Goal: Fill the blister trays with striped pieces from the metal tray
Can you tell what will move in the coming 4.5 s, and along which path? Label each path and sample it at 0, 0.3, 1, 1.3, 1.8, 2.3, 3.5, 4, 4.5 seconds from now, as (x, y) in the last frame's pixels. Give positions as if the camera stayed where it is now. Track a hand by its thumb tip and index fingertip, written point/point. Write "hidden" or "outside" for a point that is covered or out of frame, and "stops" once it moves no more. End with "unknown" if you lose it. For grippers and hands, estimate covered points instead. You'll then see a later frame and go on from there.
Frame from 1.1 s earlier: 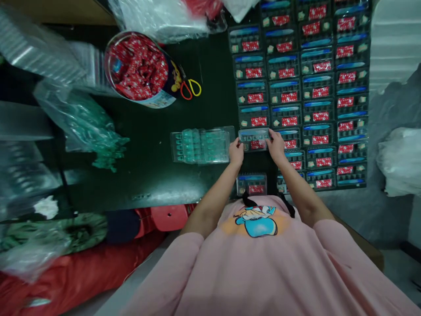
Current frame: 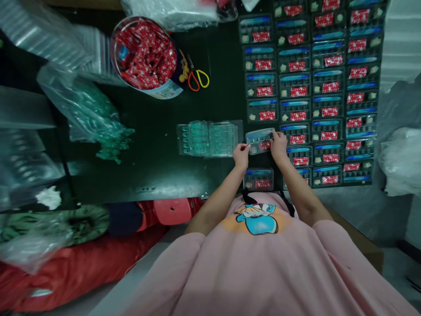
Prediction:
clear plastic blister lid: (261, 140) (262, 138) (264, 135) (264, 134) (265, 131) (267, 131) (275, 103) (162, 114) (162, 114)
left hand: (250, 146)/(248, 146) (256, 142)/(253, 144) (260, 138)/(256, 141) (255, 139)/(254, 140) (258, 137)/(259, 137) (261, 140)/(259, 140) (255, 143)/(250, 140) unknown
right hand: (273, 140)/(270, 131) (273, 138)/(270, 130) (260, 150)/(256, 141) (258, 150)/(254, 141) (261, 148)/(257, 140) (259, 144)/(261, 137) (286, 124)/(278, 111) (238, 146)/(233, 134) (272, 136)/(269, 126)

